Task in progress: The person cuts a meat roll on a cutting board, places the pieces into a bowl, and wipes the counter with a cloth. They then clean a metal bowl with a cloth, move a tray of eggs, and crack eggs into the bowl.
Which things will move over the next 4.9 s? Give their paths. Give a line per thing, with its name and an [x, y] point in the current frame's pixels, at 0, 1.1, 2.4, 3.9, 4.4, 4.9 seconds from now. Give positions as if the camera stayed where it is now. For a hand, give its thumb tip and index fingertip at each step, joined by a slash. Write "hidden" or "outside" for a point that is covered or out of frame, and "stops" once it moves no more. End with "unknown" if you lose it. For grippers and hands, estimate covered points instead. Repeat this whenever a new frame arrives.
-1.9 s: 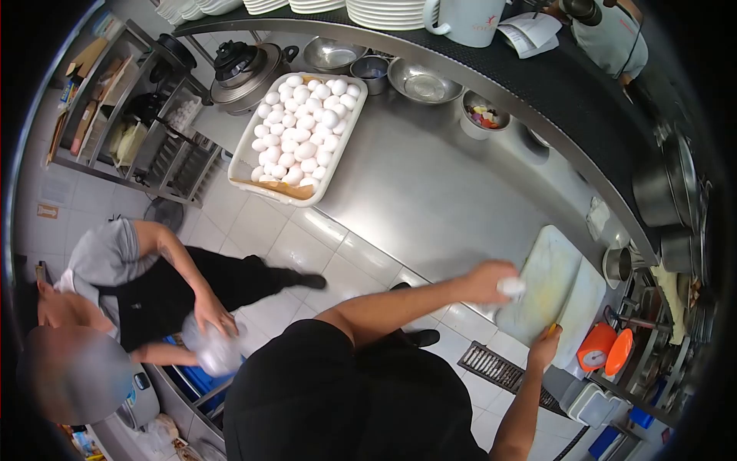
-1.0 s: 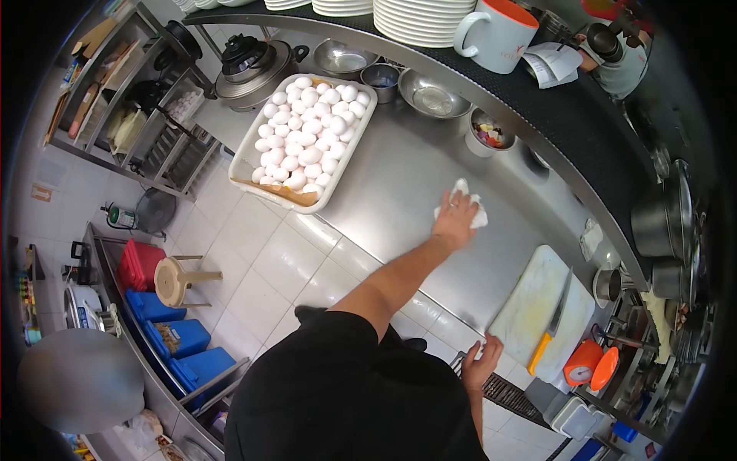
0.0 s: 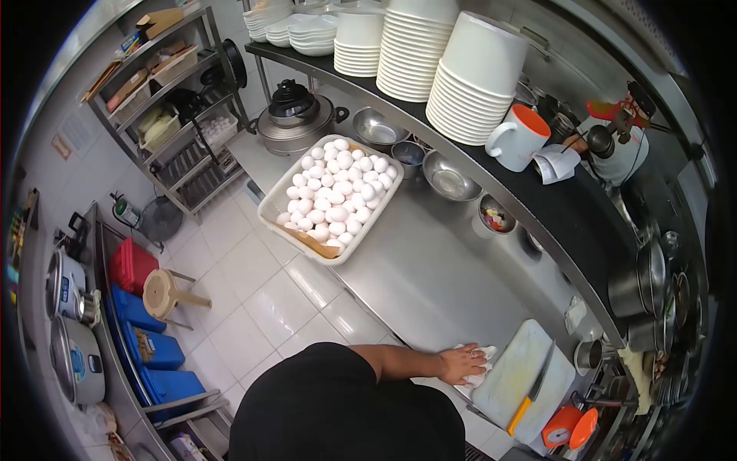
white wiping cloth: [474, 364] [486, 370] [499, 370] stops
left hand: [466, 384]/[484, 371] [483, 383]/[492, 367] [471, 428]/[452, 426] outside outside outside
right hand: [445, 441]/[445, 439] outside [533, 459]/[532, 459] unknown

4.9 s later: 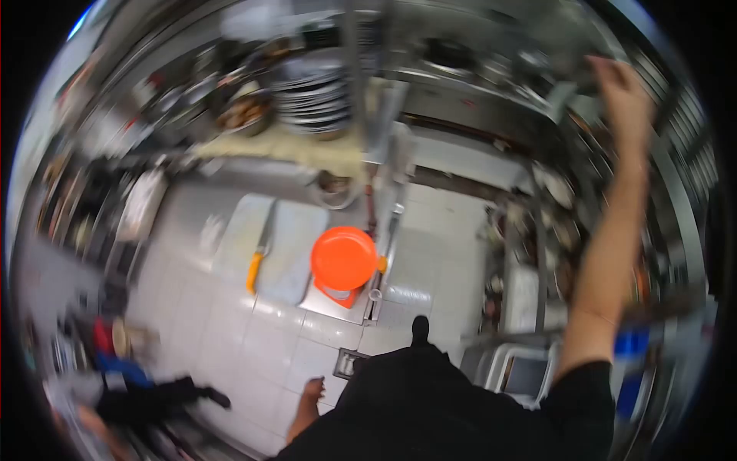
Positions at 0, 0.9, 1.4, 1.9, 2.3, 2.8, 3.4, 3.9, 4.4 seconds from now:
deep steel bowl: hidden [505, 261] [491, 360] [517, 363] [495, 371] [443, 264] [397, 229] [421, 264] [463, 293]
left hand: [325, 375]/[324, 378] [320, 388]/[318, 385] [332, 393]/[328, 391] [387, 308]/[286, 219] [440, 368]/[448, 326] [386, 243]/[386, 247] [357, 222]/[335, 232] [388, 239]/[364, 245] [436, 265]/[423, 266]
right hand: [596, 62]/[596, 60] [508, 315]/[512, 315] [507, 369]/[498, 368] [541, 376]/[528, 372] [524, 379]/[513, 378] [444, 333]/[466, 314] [467, 269]/[482, 241] [481, 264]/[501, 243] [521, 340]/[543, 326]

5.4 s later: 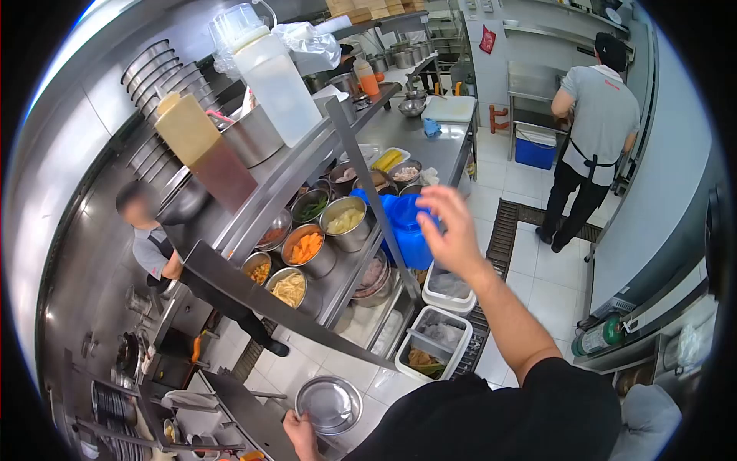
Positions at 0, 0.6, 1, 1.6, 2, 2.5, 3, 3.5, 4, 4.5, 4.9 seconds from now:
deep steel bowl: [328, 406] [361, 386] [409, 403] [425, 383] [425, 380] [419, 333] [410, 270] [399, 317] [405, 313] [387, 328] [396, 321]
white paper towel: hidden [333, 91] [333, 91] [330, 93] [330, 91] [371, 70] [399, 294] [392, 295] [416, 338] [384, 337] [385, 359]
left hand: [307, 411]/[301, 421] [346, 406]/[347, 416] [405, 431]/[414, 439] [425, 410]/[436, 418] [425, 408]/[437, 415] [417, 357]/[425, 371] [404, 299]/[417, 312] [395, 353]/[403, 359] [398, 347]/[405, 358] [388, 362]/[400, 369] [392, 356]/[403, 363]
right hand: [422, 218]/[424, 206] [360, 88]/[360, 85] [329, 99]/[321, 93] [326, 102]/[317, 96] [324, 93]/[320, 90] [359, 78]/[355, 77] [411, 290]/[408, 287] [418, 289]/[414, 288] [408, 339]/[402, 341] [391, 337]/[400, 341] [411, 343]/[409, 348]

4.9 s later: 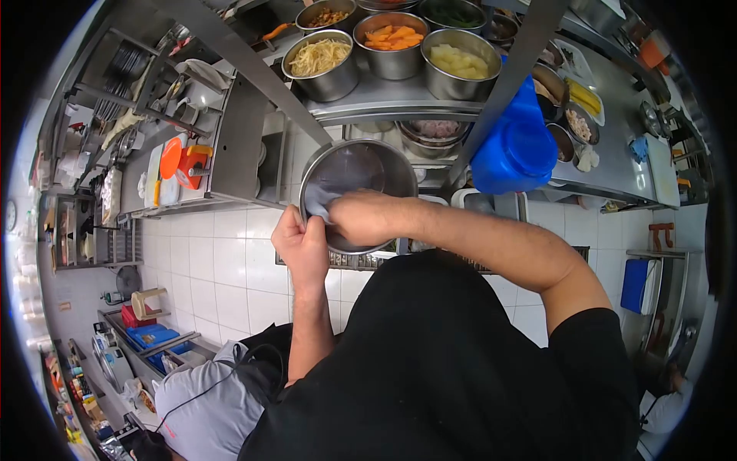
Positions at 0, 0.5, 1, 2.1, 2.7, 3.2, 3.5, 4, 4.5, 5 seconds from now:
deep steel bowl: [358, 196] [358, 188] [361, 191] [325, 209] [318, 212] [328, 202] [345, 204] [345, 211] [329, 211] [311, 218]
white paper towel: [319, 204] [343, 163] [363, 181] hidden [304, 221] [331, 194] [345, 185] [343, 204] [300, 206] [302, 206]
left hand: [313, 215]/[306, 233] [320, 218]/[311, 236] [316, 215]/[308, 233] [311, 222]/[309, 226] [282, 232]/[281, 240] [290, 219]/[292, 220] [312, 217]/[309, 226] [310, 227]/[305, 243] [302, 238]/[302, 234] [287, 239]/[285, 246]
right hand: [347, 224]/[344, 223] [357, 178]/[359, 177] [381, 216]/[378, 209] [360, 204]/[364, 203] [327, 244]/[320, 240] [332, 188]/[334, 181] [346, 212]/[340, 197] [351, 227]/[351, 228] [300, 215]/[296, 199] [308, 209]/[309, 208]

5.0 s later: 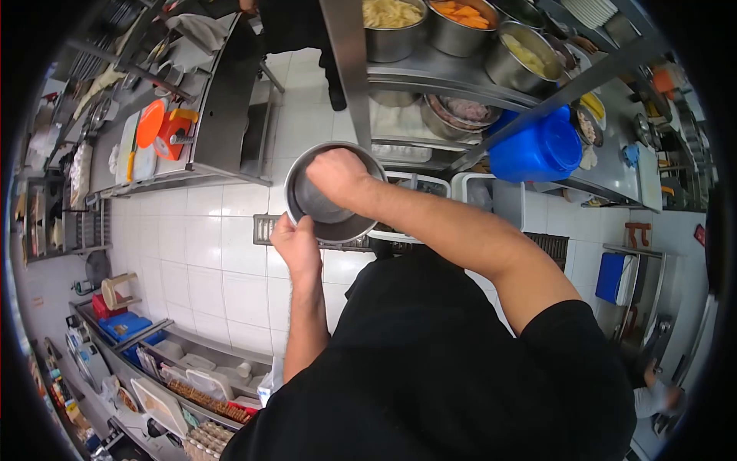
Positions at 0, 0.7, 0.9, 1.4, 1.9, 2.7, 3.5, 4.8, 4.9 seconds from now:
deep steel bowl: [335, 192] [226, 269] [225, 280] [193, 279] [144, 261] [96, 147] [108, 140] [102, 144] [101, 145]
white paper towel: [326, 178] [325, 178] [372, 199] hidden hidden hidden hidden hidden hidden
left hand: [306, 216]/[306, 226] [213, 305]/[217, 319] [216, 313]/[220, 324] [192, 294]/[194, 300] [148, 279]/[147, 288] [194, 295]/[200, 299] [105, 243]/[108, 242] [78, 196]/[79, 199] [77, 197]/[79, 199]
right hand: [329, 183]/[329, 182] [337, 177]/[333, 173] [371, 205]/[376, 193] [217, 243]/[217, 235] [159, 240]/[151, 244] [97, 155]/[100, 149] [113, 142]/[121, 140] [99, 146]/[106, 141] [99, 147]/[106, 142]

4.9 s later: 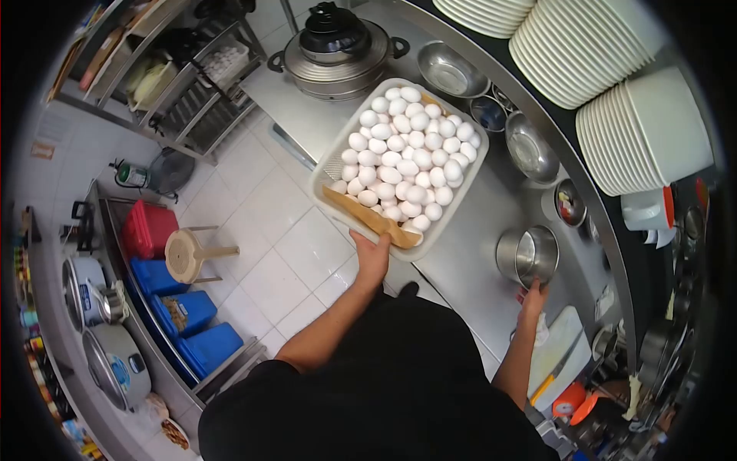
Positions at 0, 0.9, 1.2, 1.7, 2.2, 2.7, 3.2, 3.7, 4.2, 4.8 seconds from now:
deep steel bowl: [527, 256] [495, 237] stops
white egg tray with brown cardboard: [400, 168] [394, 162] [387, 151] stops
white egg tray: [227, 63] [227, 63] [227, 63] [227, 63] [227, 63] [227, 64] [223, 74] [206, 90] [206, 128] [224, 243]
left hand: [386, 233]/[364, 218] [361, 235]/[352, 206] [268, 232]/[272, 225] [238, 210]/[238, 212] [184, 179]/[188, 189] [213, 79]/[218, 79] [213, 98]/[216, 97] [199, 126]/[203, 123] [187, 162]/[194, 158] [202, 229]/[216, 228]
right hand: [537, 276]/[539, 277] [321, 211]/[319, 189] [245, 201]/[239, 183] [239, 117]/[244, 105] [235, 88]/[240, 74] [239, 88]/[245, 78] [230, 84]/[235, 70] [223, 93]/[232, 95] [215, 161]/[227, 161] [210, 289]/[225, 291]

